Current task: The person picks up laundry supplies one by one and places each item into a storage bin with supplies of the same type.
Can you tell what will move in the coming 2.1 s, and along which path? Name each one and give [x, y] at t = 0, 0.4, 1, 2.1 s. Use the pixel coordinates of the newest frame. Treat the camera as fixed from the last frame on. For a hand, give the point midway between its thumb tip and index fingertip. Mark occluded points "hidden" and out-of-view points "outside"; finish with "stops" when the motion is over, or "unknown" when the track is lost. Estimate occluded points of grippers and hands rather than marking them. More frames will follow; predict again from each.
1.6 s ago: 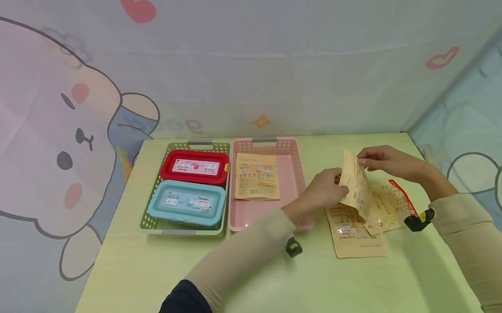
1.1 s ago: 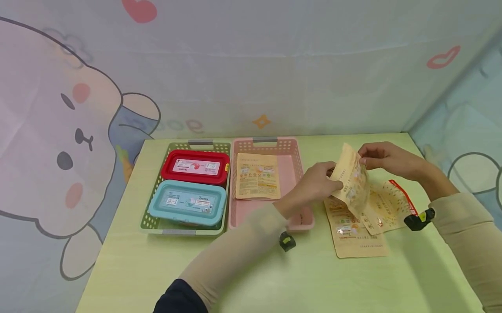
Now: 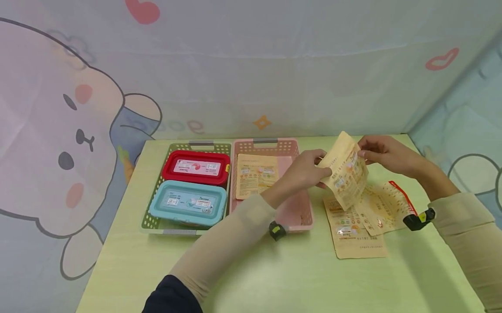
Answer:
yellow laundry pouch: [345, 170] [343, 163] [341, 149] [327, 135]
left hand: [325, 166] [324, 159] [322, 143] [304, 121]
right hand: [348, 154] [349, 150] [351, 139] [344, 131]

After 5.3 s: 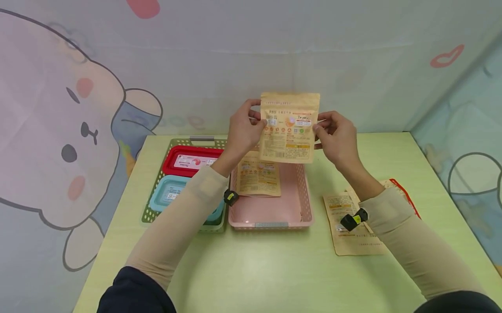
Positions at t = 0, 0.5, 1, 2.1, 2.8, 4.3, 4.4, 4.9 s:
yellow laundry pouch: [289, 128] [286, 132] [283, 137] [277, 152] [274, 161] [273, 165] stops
left hand: [262, 114] [260, 119] [257, 124] [256, 141] [258, 152] [263, 157] stops
right hand: [308, 124] [306, 128] [301, 136] [294, 146] [290, 153] [285, 144] stops

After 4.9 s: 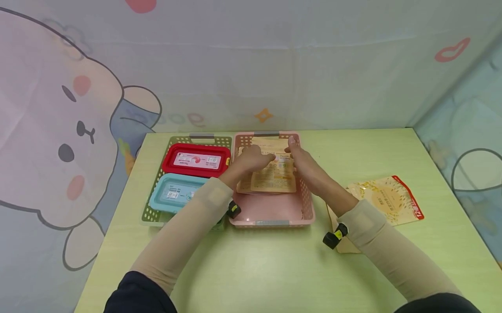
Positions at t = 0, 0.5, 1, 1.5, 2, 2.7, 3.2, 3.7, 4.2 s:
left hand: [264, 156] [265, 154] [265, 147] [267, 142] [271, 136] [285, 134] [294, 139] [308, 149] [328, 174]
right hand: [283, 145] [285, 145] [288, 143] [291, 140] [297, 137] [308, 134] [317, 133] [326, 134] [329, 143]

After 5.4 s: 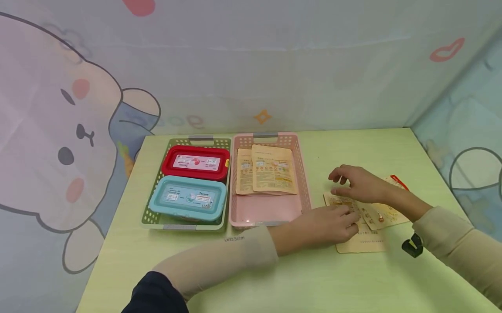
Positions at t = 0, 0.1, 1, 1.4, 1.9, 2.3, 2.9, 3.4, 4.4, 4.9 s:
yellow laundry pouch: [361, 230] [361, 230] [361, 230] [354, 219] [354, 219] [354, 216] [355, 208] [358, 205] [331, 158] [311, 139]
left hand: [339, 222] [339, 224] [338, 231] [337, 233] [337, 236] [342, 233] [341, 220] [336, 200] [297, 155] [276, 145]
right hand: [324, 184] [324, 186] [324, 191] [324, 192] [323, 193] [321, 191] [325, 182] [328, 174] unknown

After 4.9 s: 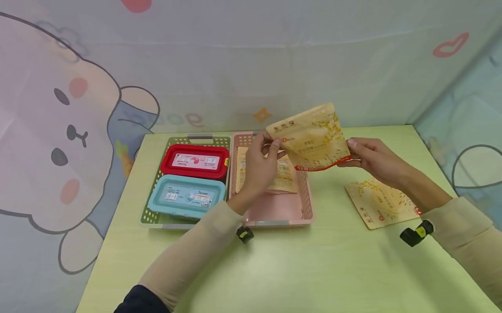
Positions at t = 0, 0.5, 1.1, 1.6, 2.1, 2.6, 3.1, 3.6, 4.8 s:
yellow laundry pouch: [311, 138] [303, 135] [297, 137] [289, 139] [280, 144] [272, 144] [269, 146] [268, 153] [269, 167]
left hand: [276, 144] [270, 141] [264, 139] [257, 136] [250, 134] [242, 130] [244, 131] [249, 137] [260, 154]
right hand: [332, 149] [330, 151] [324, 154] [314, 156] [303, 157] [293, 157] [287, 159] [286, 162] [277, 174]

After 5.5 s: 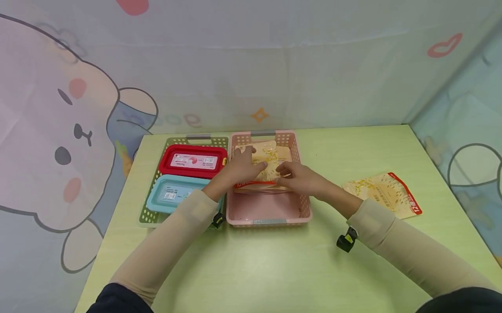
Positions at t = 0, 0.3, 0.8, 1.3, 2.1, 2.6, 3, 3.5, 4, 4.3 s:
left hand: [259, 157] [260, 158] [263, 159] [269, 160] [286, 168] [292, 169] [303, 169] [321, 177] [341, 194] [348, 203]
right hand: [273, 175] [273, 174] [274, 172] [280, 170] [295, 167] [306, 165] [314, 162] [333, 162] [342, 165] [344, 170]

